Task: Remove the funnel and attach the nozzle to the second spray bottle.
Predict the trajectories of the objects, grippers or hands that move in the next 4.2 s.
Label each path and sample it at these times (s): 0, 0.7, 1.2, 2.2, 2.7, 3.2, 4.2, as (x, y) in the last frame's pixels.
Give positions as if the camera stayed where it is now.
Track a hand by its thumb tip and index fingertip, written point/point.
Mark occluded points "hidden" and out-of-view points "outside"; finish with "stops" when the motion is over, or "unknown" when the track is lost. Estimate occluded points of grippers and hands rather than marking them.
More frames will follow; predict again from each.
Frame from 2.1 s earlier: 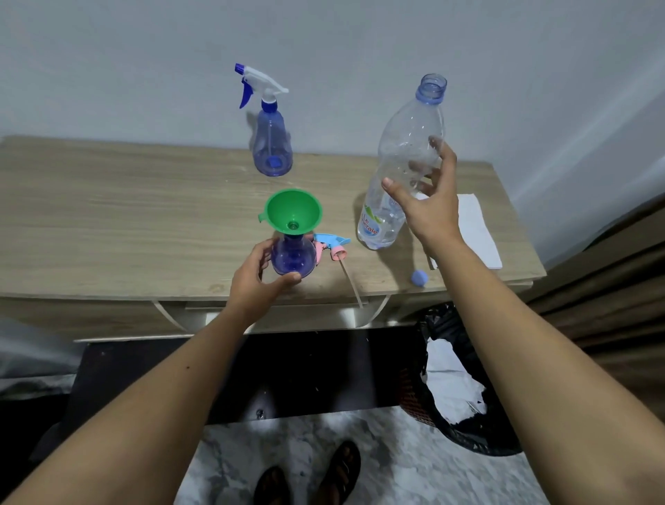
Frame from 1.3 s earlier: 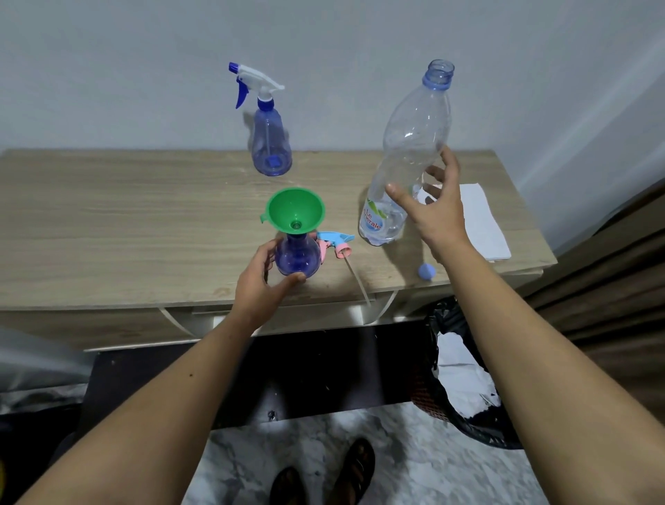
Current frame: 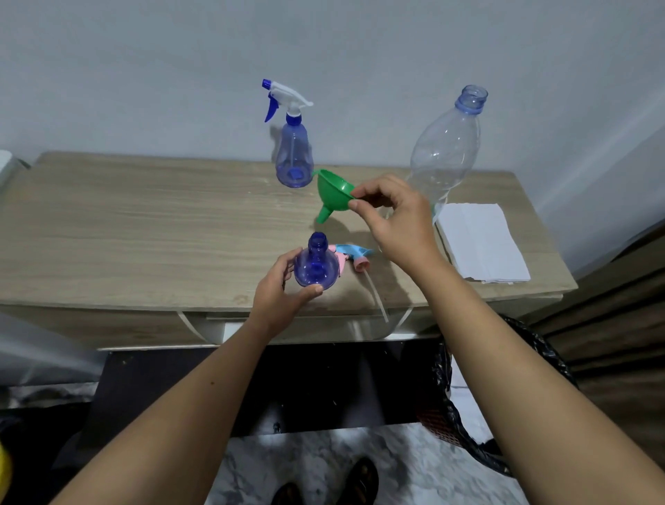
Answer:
green funnel: (334, 194) (332, 218) (335, 214) (323, 204) stops
blue and pink spray nozzle: (352, 254) (352, 254) (352, 254) (355, 250) (359, 230) (344, 142) (322, 213)
right hand: (356, 204)/(356, 199) (347, 227)/(348, 224) (345, 231)/(350, 225) (357, 258)/(365, 260) (363, 243)/(372, 233) (349, 181)/(351, 163) (321, 239)/(320, 222)

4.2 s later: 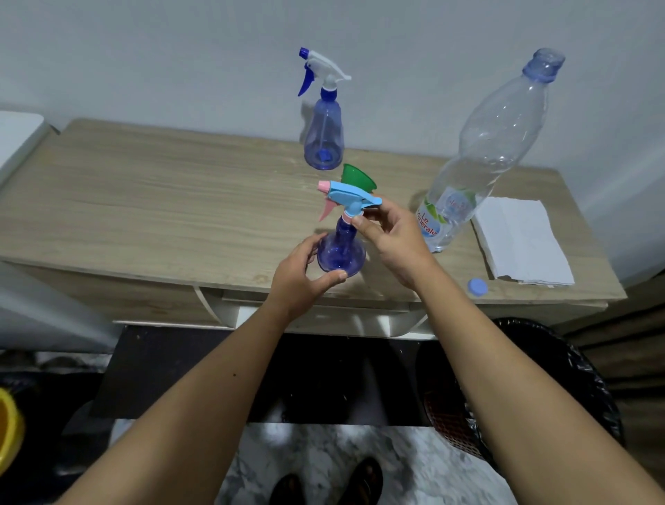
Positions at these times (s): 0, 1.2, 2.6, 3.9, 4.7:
round purple spray bottle: (341, 251) (342, 253) (342, 254) (338, 252) (318, 275)
blue and pink spray nozzle: (349, 198) (353, 200) (355, 202) (357, 200) (311, 198)
left hand: (348, 275)/(330, 238) (349, 276)/(330, 237) (350, 278)/(329, 240) (352, 277)/(327, 238) (230, 235)/(205, 211)
right hand: (351, 220)/(351, 203) (341, 230)/(359, 216) (344, 236)/(355, 215) (340, 230)/(378, 203) (308, 214)/(307, 207)

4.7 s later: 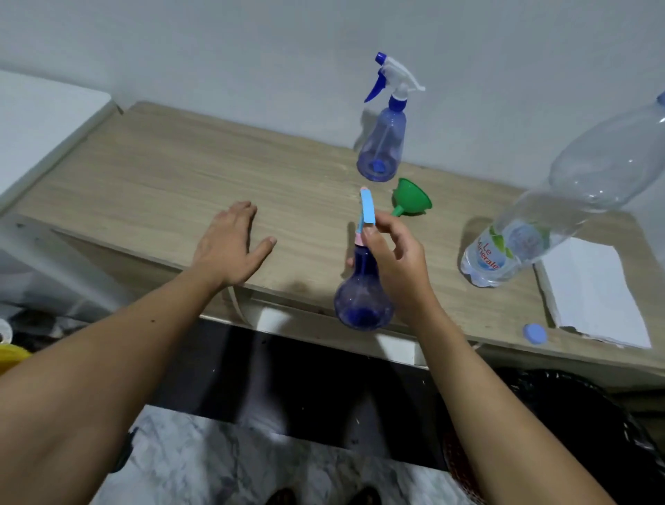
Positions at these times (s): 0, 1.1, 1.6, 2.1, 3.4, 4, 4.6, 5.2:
round purple spray bottle: (364, 295) (343, 308) (348, 307) (364, 304) (345, 194) (318, 147) stops
blue and pink spray nozzle: (366, 211) (320, 229) (329, 225) (354, 220) (354, 127) (314, 89) (315, 89) (318, 94)
left hand: (274, 237)/(251, 209) (268, 236)/(249, 204) (268, 236)/(250, 206) (269, 239)/(251, 214) (356, 216)/(334, 177) (330, 166)/(310, 132) (329, 163)/(308, 132) (317, 168)/(288, 140)
right hand: (364, 229)/(361, 221) (327, 237)/(322, 255) (335, 237)/(329, 248) (344, 237)/(352, 225) (358, 154)/(359, 142) (323, 108)/(324, 100) (325, 112)/(326, 104) (348, 144)/(350, 130)

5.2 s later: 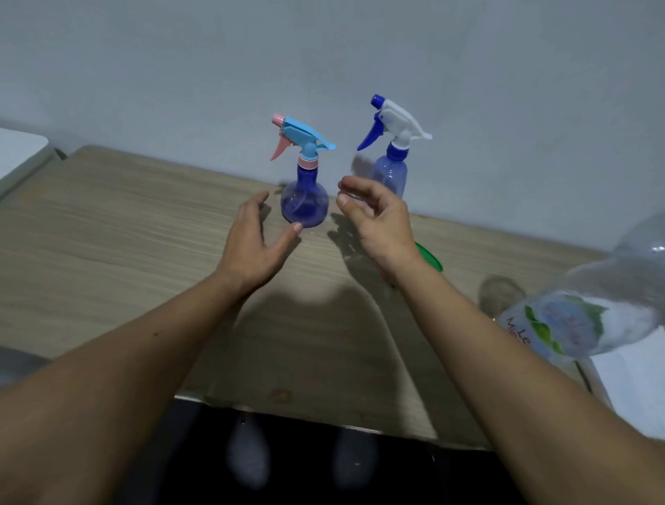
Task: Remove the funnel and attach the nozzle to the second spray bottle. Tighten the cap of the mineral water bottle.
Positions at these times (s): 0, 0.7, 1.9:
clear mineral water bottle: (608, 299) (608, 299) (618, 287)
blue bottle cap: (593, 442) (593, 442) outside
left hand: (303, 226)/(267, 190) (629, 289)/(574, 208) outside/(652, 213)
right hand: (343, 199)/(344, 181) (521, 430)/(528, 406) outside

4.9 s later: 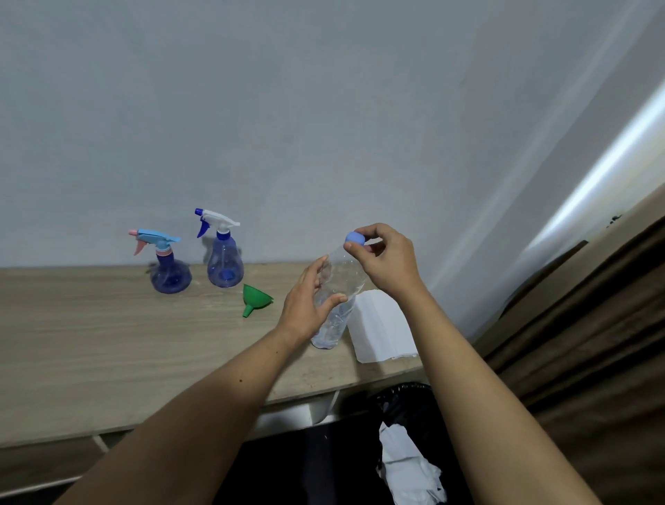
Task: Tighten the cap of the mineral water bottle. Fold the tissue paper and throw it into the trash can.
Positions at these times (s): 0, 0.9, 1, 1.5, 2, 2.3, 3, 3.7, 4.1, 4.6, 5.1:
clear mineral water bottle: (340, 289) (340, 285) (342, 283) (343, 284) (340, 282) (335, 277) (326, 243) (310, 222) stops
green funnel: (255, 299) (255, 299) (255, 299) (255, 299) (257, 296) (262, 290) (275, 270) (270, 271) stops
blue bottle cap: (355, 239) (356, 235) (357, 235) (354, 237) (351, 236) (345, 228) (334, 193) (315, 177) stops
left hand: (347, 296)/(326, 258) (302, 311)/(274, 277) (285, 316)/(258, 286) (258, 315)/(236, 299) (253, 311)/(244, 305) (254, 305)/(247, 299) (271, 277)/(263, 272) (268, 269)/(264, 263) (270, 265)/(265, 257) (271, 263)/(261, 249) (323, 315)/(324, 303)
right hand: (349, 243)/(355, 237) (332, 289)/(368, 256) (327, 297)/(365, 269) (315, 311)/(349, 291) (315, 311)/(346, 289) (312, 306)/(340, 282) (306, 267)/(333, 245) (294, 250)/(316, 225) (295, 250)/(316, 225) (307, 259)/(329, 239) (354, 321)/(366, 309)

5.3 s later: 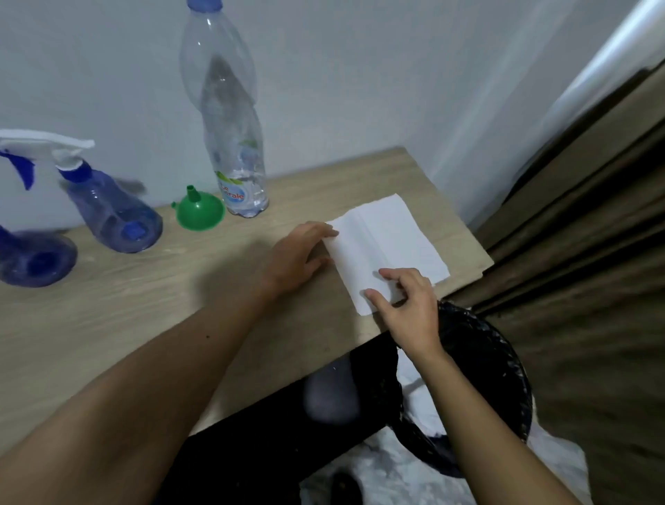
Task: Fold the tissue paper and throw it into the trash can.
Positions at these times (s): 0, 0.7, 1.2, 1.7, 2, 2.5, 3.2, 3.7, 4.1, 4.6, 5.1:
white tissue sheet: (384, 250) (392, 251) (368, 258) (241, 329) (168, 388) (182, 410) (193, 389) (109, 427) (0, 449) outside (114, 303)
left hand: (324, 262)/(330, 235) (341, 258)/(339, 252) (332, 243)/(326, 243) (197, 297)/(190, 303) (112, 354)/(102, 356) (142, 399)/(123, 370) (186, 416)/(168, 368) (109, 453)/(83, 405) outside outside (113, 322)/(95, 288)
right hand: (366, 293)/(378, 278) (381, 297)/(383, 298) (399, 273)/(400, 270) (294, 287)/(288, 286) (216, 315)/(212, 316) (240, 354)/(226, 354) (219, 418)/(216, 363) (145, 443)/(137, 386) (47, 452)/(40, 397) (41, 371)/(28, 330) (145, 314)/(139, 277)

